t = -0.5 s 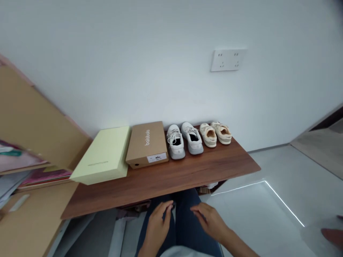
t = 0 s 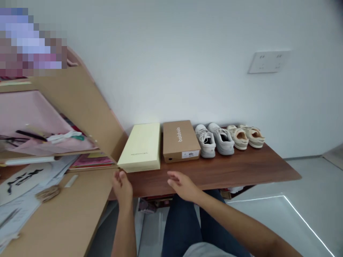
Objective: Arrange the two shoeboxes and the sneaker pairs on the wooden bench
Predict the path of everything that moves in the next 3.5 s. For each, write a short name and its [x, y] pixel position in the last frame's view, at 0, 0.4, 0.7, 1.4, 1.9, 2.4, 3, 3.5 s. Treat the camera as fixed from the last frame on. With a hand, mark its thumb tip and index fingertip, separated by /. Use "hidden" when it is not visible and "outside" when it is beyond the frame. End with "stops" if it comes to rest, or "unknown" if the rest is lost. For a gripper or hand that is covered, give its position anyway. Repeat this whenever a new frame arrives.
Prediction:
pale yellow shoebox: [141, 146] [140, 147] [133, 142] [138, 148] stops
brown cardboard shoebox: [181, 141] [181, 141] [181, 141] [181, 141] [179, 139] [171, 138] stops
right hand: [169, 180]/[167, 174] [152, 156]/[152, 156] [145, 161]/[141, 162] [151, 174]/[152, 168] [196, 148]/[197, 144] [186, 154]/[183, 153] [197, 146]/[192, 144] [221, 144]/[221, 139]

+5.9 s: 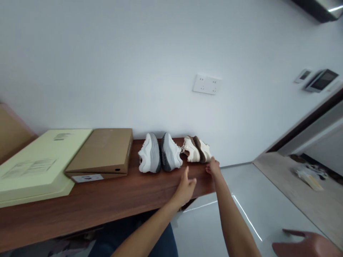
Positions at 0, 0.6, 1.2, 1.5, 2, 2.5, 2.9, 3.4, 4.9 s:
left hand: [192, 180]/[186, 168] [65, 233]/[68, 218] [93, 165]/[84, 159] [100, 165]/[89, 158] outside outside outside/[9, 180] outside [11, 184]/[32, 179]
right hand: [212, 157]/[210, 158] [154, 211]/[153, 205] [110, 171]/[120, 159] [116, 171]/[125, 158] [39, 201]/[56, 179] [39, 182]/[68, 164] [50, 177]/[78, 165] [44, 177]/[61, 167] [20, 173]/[64, 154]

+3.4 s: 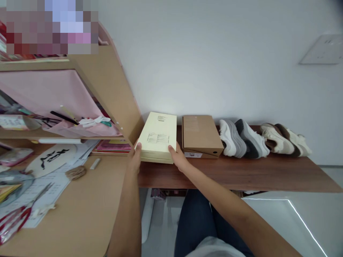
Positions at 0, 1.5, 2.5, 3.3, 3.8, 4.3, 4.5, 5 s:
left hand: [139, 144]/[141, 141] [154, 147]/[158, 146] [137, 144]/[138, 139] [141, 147]/[145, 144] [149, 149]/[140, 142] [192, 142]/[180, 136] [189, 142]/[180, 140] [190, 142]/[185, 139]
right hand: [169, 145]/[170, 140] [167, 141]/[175, 131] [172, 141]/[172, 136] [173, 147]/[177, 143] [185, 146]/[187, 135] unknown

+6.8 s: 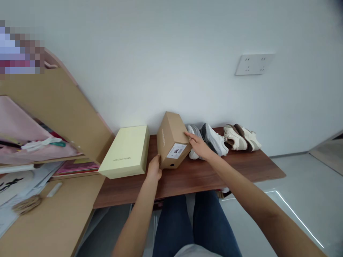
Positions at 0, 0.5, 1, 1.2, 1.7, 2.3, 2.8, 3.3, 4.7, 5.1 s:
brown cardboard shoebox: [173, 140] [166, 134] [167, 145] stops
left hand: [159, 155]/[161, 154] [148, 143]/[147, 138] [152, 151]/[149, 146] [152, 152]/[149, 147] [151, 151]/[148, 146] [180, 148]/[178, 135] [197, 157]/[190, 147] [200, 153]/[197, 147] [205, 149]/[202, 144] [234, 148]/[232, 139]

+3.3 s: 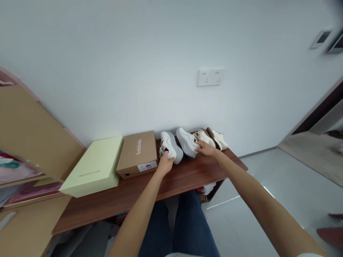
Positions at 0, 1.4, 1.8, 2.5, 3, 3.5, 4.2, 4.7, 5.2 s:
cream sneaker with brown sole: [205, 138] [205, 138] [206, 140] [205, 139] [199, 135] [198, 135] [200, 135] [203, 137] [203, 137]
cream sneaker with brown sole: [218, 139] [218, 139] [217, 139] [217, 139] [215, 134] [210, 133] [211, 135] stops
left hand: [173, 158]/[171, 153] [177, 154]/[175, 149] [203, 150]/[201, 142] [209, 150]/[207, 147] [206, 144]/[204, 141] [205, 145]/[204, 141] [208, 144]/[206, 140] [199, 178]/[201, 174] [204, 206]/[208, 205]
right hand: [194, 150]/[194, 148] [188, 149]/[186, 145] [218, 140]/[216, 136] [222, 149]/[222, 145] [217, 142]/[217, 137] [212, 142]/[211, 138] [215, 142]/[213, 138] [227, 169]/[223, 168] [205, 213]/[208, 216]

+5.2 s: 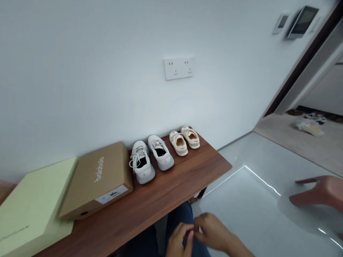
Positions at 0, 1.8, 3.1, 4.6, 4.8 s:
brown cardboard shoebox: [98, 179] [98, 179] [98, 179] [98, 183] [101, 186]
left hand: [190, 229]/[195, 224] [189, 158]/[177, 154] [131, 215]/[128, 200] [86, 213]/[80, 203] [82, 221]/[71, 212]
right hand: [194, 233]/[197, 235] [203, 141]/[207, 144] [177, 187]/[184, 176] [137, 183]/[139, 176] [134, 188]/[137, 179]

